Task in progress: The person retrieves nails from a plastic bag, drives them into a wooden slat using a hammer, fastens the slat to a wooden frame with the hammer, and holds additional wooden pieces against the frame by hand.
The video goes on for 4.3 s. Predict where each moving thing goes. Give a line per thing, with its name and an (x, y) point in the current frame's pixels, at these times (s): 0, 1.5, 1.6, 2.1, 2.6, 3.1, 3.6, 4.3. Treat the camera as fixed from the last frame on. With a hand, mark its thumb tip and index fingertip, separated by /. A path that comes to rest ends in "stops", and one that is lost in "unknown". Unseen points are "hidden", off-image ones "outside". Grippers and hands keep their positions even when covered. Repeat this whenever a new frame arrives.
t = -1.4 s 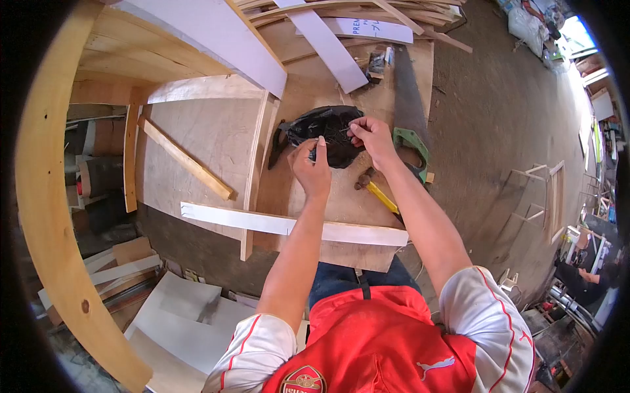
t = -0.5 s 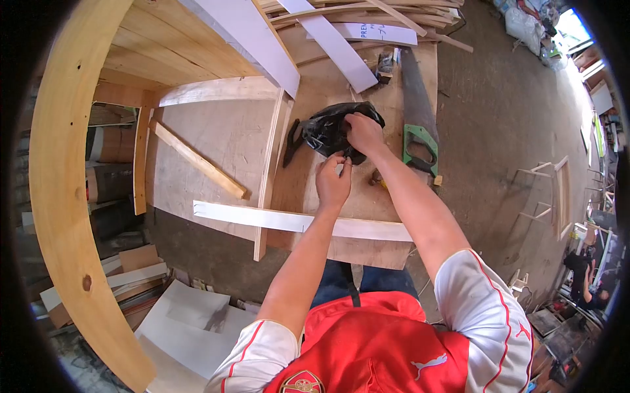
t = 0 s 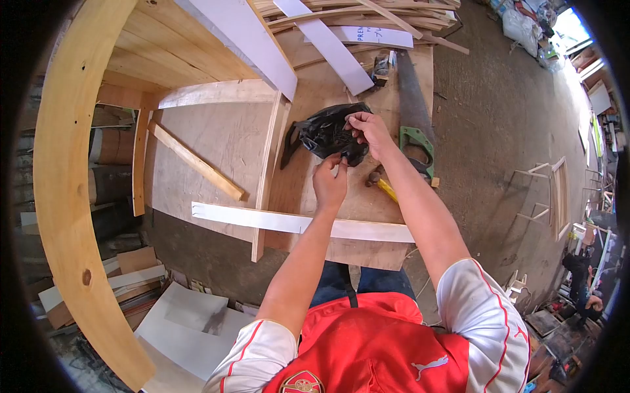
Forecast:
yellow-handled hammer: (391, 194) (406, 209) (409, 212) (443, 239) stops
white-faced wooden slat: (301, 225) (301, 225) (301, 225) (301, 225) (320, 215) stops
left hand: (345, 161)/(341, 161) (375, 213)/(370, 208) (380, 216)/(375, 209) (414, 234)/(411, 228) (416, 231)/(416, 225) (418, 230)/(417, 225) (420, 231)/(419, 228) (419, 232)/(421, 229)
right hand: (350, 118)/(346, 120) (398, 202)/(404, 195) (404, 205)/(410, 198) (427, 232)/(428, 231) (416, 236)/(421, 228) stops

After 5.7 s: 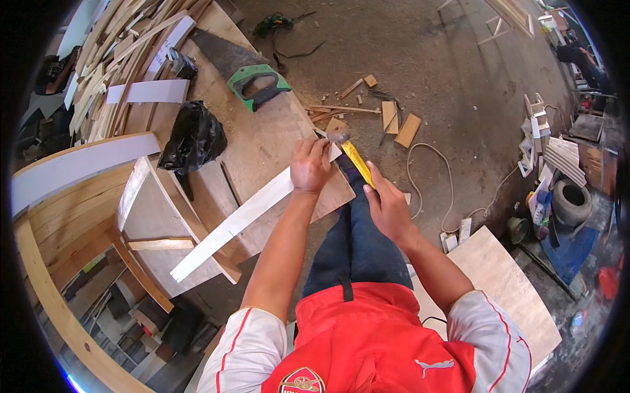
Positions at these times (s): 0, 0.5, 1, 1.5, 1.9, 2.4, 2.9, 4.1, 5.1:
yellow-handled hammer: (368, 178) (367, 178) (378, 182) (364, 177) (363, 177) (355, 178) (363, 181) (379, 175) (366, 164)
left hand: (327, 147)/(326, 142) (327, 148)/(327, 143) (322, 147)/(315, 133) (304, 138)/(288, 124) (303, 137)/(288, 125) (304, 139)/(288, 127) (302, 139)/(288, 127) (312, 135)/(305, 127) (286, 143)/(277, 135)
right hand: (367, 188)/(369, 162) (367, 190)/(368, 163) (377, 191)/(380, 166) (364, 189)/(368, 161) (363, 189)/(367, 160) (358, 192)/(361, 167) (362, 190)/(366, 166) (375, 182)/(383, 159) (354, 171)/(362, 166)

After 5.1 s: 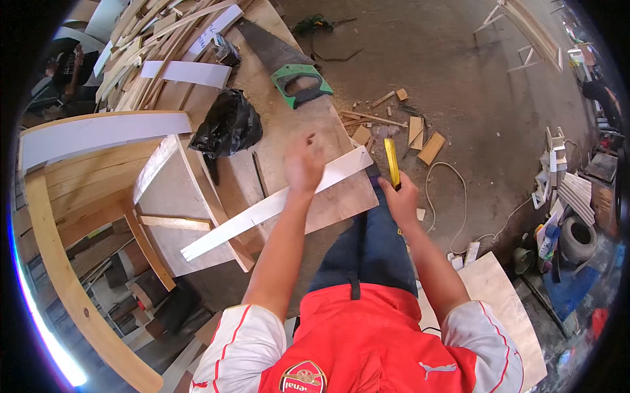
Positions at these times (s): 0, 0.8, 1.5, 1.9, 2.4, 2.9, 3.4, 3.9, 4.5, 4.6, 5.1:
yellow-handled hammer: (395, 175) (371, 146) (395, 158) (409, 175) (410, 187) (407, 191) (404, 191) stops
small steel nail: hidden hidden (352, 156) (361, 154) stops
left hand: (323, 144)/(315, 135) (298, 150)/(294, 152) (353, 156)/(351, 153) (362, 156)/(359, 153) stops
right hand: (383, 180)/(390, 177) (361, 152)/(370, 154) (386, 164)/(390, 162) (400, 180)/(404, 179) (405, 193)/(408, 187) (403, 196)/(406, 191) (401, 197)/(403, 191) (400, 195)/(403, 180) stops

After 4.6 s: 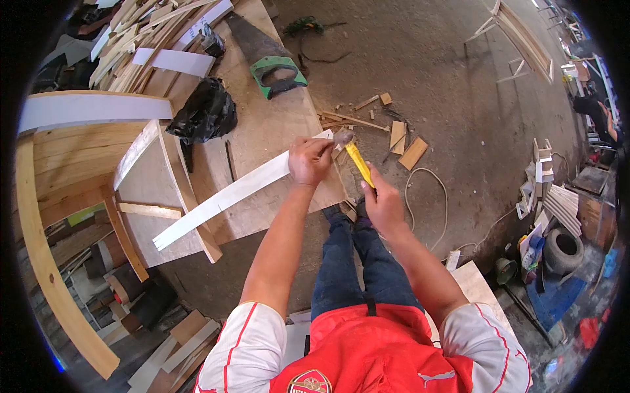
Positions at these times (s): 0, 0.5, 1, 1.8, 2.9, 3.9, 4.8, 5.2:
left hand: (332, 147)/(330, 143) (330, 148)/(329, 142) (330, 145)/(328, 142) (331, 148)/(330, 143) (328, 151)/(329, 141) (297, 122)/(276, 112) stops

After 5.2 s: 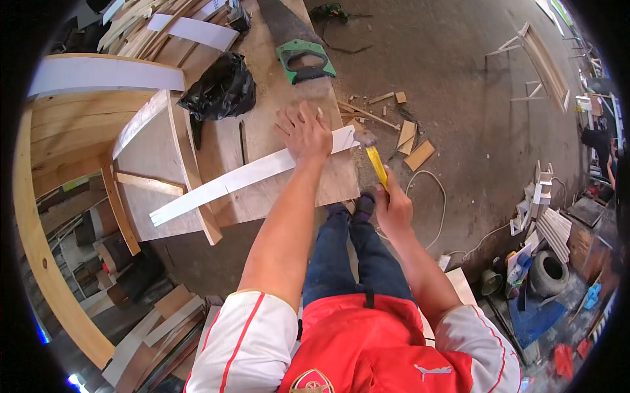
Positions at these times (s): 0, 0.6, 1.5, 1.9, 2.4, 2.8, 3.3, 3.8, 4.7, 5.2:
yellow-handled hammer: (382, 176) (387, 177) (385, 183) (389, 176) (300, 158) (293, 170) stops
white-faced wooden slat: (249, 174) (252, 174) (249, 175) (239, 177) (191, 187) (168, 240) (163, 327) (108, 353) (69, 313) (76, 341)
left hand: (318, 115)/(300, 104) (318, 114)/(301, 103) (327, 121)/(314, 109) (289, 170)/(279, 144) (209, 169)/(216, 165) (186, 231)/(191, 216) (199, 341)/(181, 316) (133, 379)/(104, 368) (83, 336)/(65, 318) unknown
right hand: (378, 187)/(386, 166) (383, 186)/(392, 165) (382, 194)/(392, 174) (383, 187)/(391, 175) (309, 170)/(306, 155) (269, 150)/(273, 138) (224, 354)/(217, 336) outside (91, 359)/(69, 347) (100, 352)/(87, 357)

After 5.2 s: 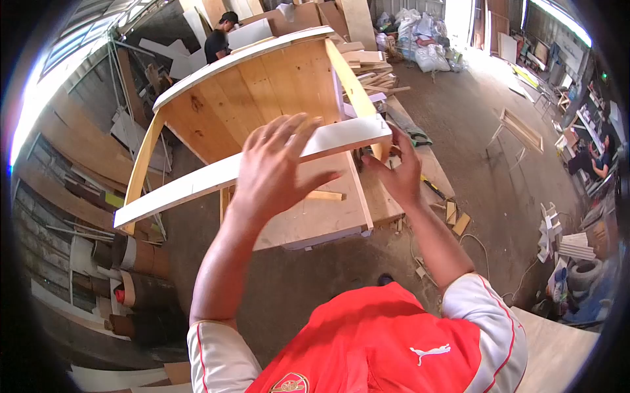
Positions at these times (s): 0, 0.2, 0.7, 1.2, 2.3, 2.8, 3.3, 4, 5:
white-faced wooden slat: (251, 163) (264, 159) (296, 141) (304, 132) (324, 130) (322, 130) (301, 137) (314, 119) (313, 121)
small steel nail: hidden hidden (386, 109) (387, 102) (397, 111) (392, 111) (374, 116) hidden hidden
small steel nail: hidden hidden (390, 117) (390, 109) (400, 119) (393, 119) (375, 127) (373, 119) (381, 126)
left hand: (337, 174)/(313, 119) (379, 146)/(358, 110) (375, 140)/(363, 108) (381, 137)/(365, 101) (388, 143)/(378, 113) (398, 169)/(382, 120) (384, 162)/(369, 130) (385, 156)/(382, 120) (402, 139)/(383, 129)
right hand: (366, 156)/(385, 125) (375, 149)/(384, 127) (381, 151)/(389, 127) (387, 150)/(393, 126) (389, 151)/(396, 126) (386, 151)/(394, 126) (396, 155)/(398, 115) (379, 140)/(372, 112) (378, 137)/(371, 116)

